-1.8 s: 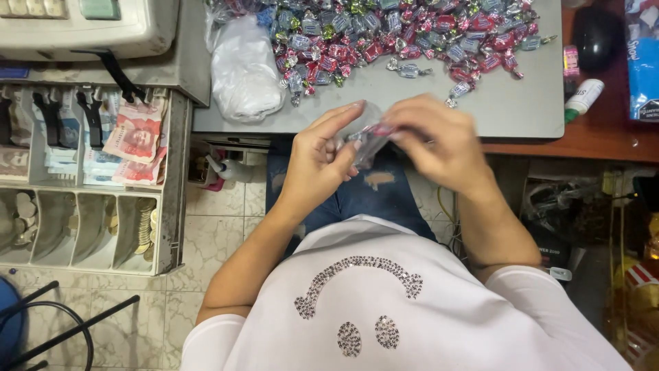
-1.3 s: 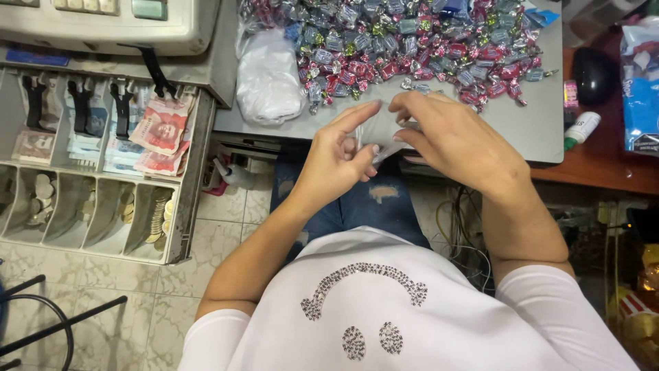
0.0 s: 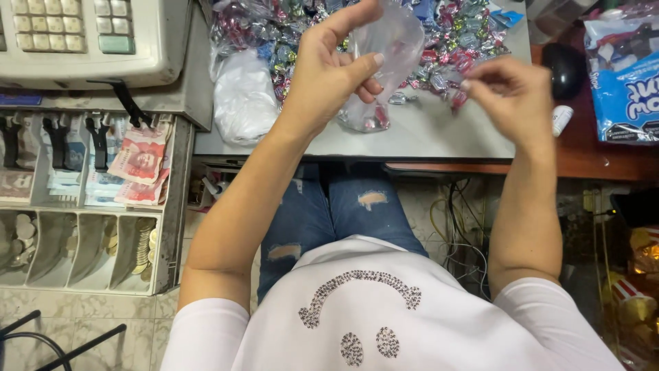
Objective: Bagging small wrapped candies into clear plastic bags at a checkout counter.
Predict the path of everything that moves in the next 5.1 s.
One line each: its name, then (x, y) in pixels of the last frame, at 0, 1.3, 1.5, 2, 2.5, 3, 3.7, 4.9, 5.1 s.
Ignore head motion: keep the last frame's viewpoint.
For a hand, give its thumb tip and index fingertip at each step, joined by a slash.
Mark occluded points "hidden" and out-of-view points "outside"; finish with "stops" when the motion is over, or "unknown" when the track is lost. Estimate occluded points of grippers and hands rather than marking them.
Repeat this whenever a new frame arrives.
clear plastic bag: (381, 67) (384, 67) (383, 68) (387, 67) (385, 76) (378, 73) (376, 66) (366, 73) (371, 62)
handful of red and silver candies: hidden hidden (460, 28) outside outside (390, 4) outside hidden hidden
left hand: (379, 59)/(378, 7) (382, 57)/(380, 3) (380, 57)/(381, 3) (387, 56)/(383, 3) (381, 55)/outside (378, 57)/outside (373, 54)/outside (370, 56)/outside (365, 58)/(356, 4)
right hand: (465, 81)/(467, 75) (442, 55)/(458, 43) (454, 33)/(466, 21) outside outside (396, 19)/outside outside (391, 34)/(364, 7) (442, 30)/(464, 19)

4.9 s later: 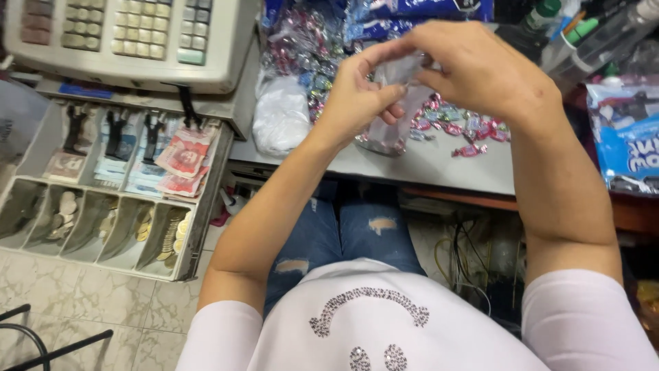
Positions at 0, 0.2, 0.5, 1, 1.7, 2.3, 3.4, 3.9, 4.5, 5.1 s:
clear plastic bag: (397, 105) (403, 96) (408, 96) (403, 95) (451, 98) (449, 89) hidden hidden (472, 70) (399, 198)
left hand: (403, 91)/(404, 42) (398, 92)/(396, 49) (416, 76)/(407, 40) (410, 68)/(402, 33) (422, 58)/(449, 53) (398, 130)/(407, 114) (398, 140)/(400, 121) (396, 144)/(397, 126) (394, 117)/(394, 114) (344, 179)/(323, 185)
right hand: (424, 74)/(404, 51) (466, 77)/(484, 70) (465, 155)/(477, 105) (473, 132)/(479, 119) (468, 103)/(451, 106) (498, 48)/(486, 55) unknown

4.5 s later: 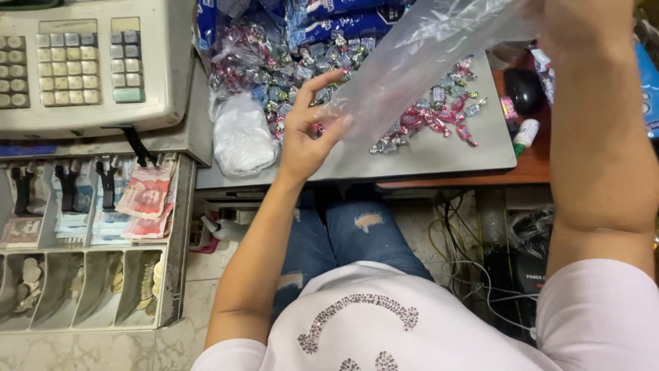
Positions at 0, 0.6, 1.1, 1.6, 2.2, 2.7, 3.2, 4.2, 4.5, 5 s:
clear plastic bag: (422, 57) (368, 205) (357, 229) (385, 188) (371, 165) (368, 133) (362, 80) (364, 97) (356, 106) (356, 106)
green and red wrapped candies: (473, 108) (473, 117) (473, 123) (412, 137) hidden hidden hidden hidden hidden hidden
handful of wrapped candies: hidden hidden hidden hidden hidden hidden (443, 89) (386, 57) (380, 70) hidden
left hand: (353, 119)/(353, 116) (308, 196)/(287, 208) (321, 216)/(365, 209) (358, 165)/(393, 145) (342, 128)/(384, 102) (338, 118)/(365, 74) (348, 98)/(360, 47) (369, 90)/(372, 42) (367, 92)/(365, 40) (351, 91)/(353, 37)
right hand: (520, 13)/(530, 9) (461, 136)/(461, 108) (490, 121)/(484, 116) (432, 113)/(435, 125) (374, 120)/(379, 119) (424, 115)/(429, 79) (440, 116)/(437, 98) (369, 77)/(372, 66) (369, 82)/(365, 80) (378, 87)/(364, 66)

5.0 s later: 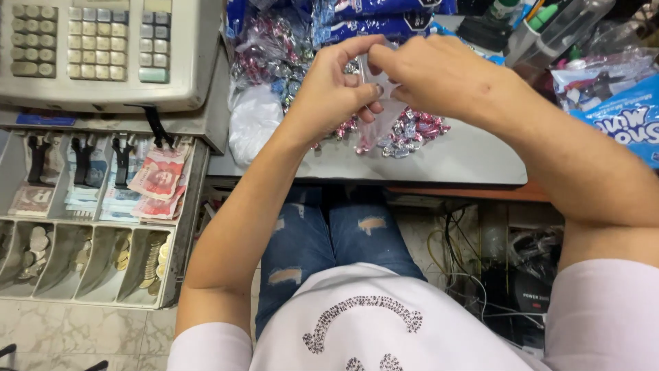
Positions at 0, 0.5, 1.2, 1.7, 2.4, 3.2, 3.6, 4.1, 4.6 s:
clear plastic bag: (379, 108) (367, 100) (374, 103) (383, 100) (377, 106) (368, 106) (365, 103) (367, 110) (362, 117)
handful of wrapped candies: hidden hidden (428, 84) (458, 55) (419, 46) (387, 65) hidden hidden hidden
left hand: (375, 93)/(383, 39) (358, 93)/(363, 47) (364, 96)/(368, 52) (372, 98)/(381, 49) (373, 95)/(373, 48) (364, 85)/(367, 44) (362, 82)/(363, 42) (366, 87)/(372, 45) (369, 89)/(378, 48)

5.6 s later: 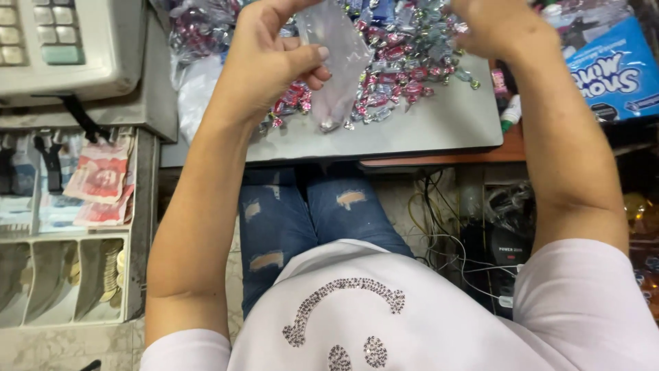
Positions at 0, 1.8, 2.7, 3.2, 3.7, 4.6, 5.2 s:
handful of wrapped candies: (453, 26) (360, 5) (341, 22) hidden hidden hidden hidden
handful of wrapped candies: hidden hidden hidden hidden hidden (412, 34) outside
left hand: (324, 53)/outside (321, 53)/outside (323, 54)/(323, 2) (325, 54)/(324, 1) (313, 52)/outside (320, 54)/(314, 1) (332, 58)/outside
right hand: (455, 43)/(450, 11) (375, 15)/(373, 3) (352, 25)/(345, 8) unknown

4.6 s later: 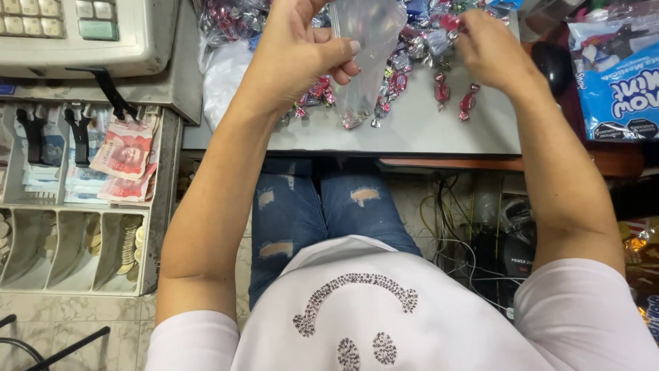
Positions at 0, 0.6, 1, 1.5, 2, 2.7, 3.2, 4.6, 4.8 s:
clear plastic bag: (364, 57) (373, 54) (371, 60) (370, 58) (364, 59) (379, 61) (371, 61) (370, 64) (374, 53)
handful of wrapped candies: (447, 31) outside (388, 2) (406, 1) hidden hidden hidden hidden hidden
left hand: (355, 45)/outside (366, 51)/outside (365, 48)/outside (362, 50)/outside (348, 47)/outside (368, 53)/(373, 2) (355, 56)/outside (365, 50)/outside (364, 51)/outside
right hand: (459, 36)/(465, 38) outside outside (395, 14)/outside (469, 110)/(448, 73) unknown

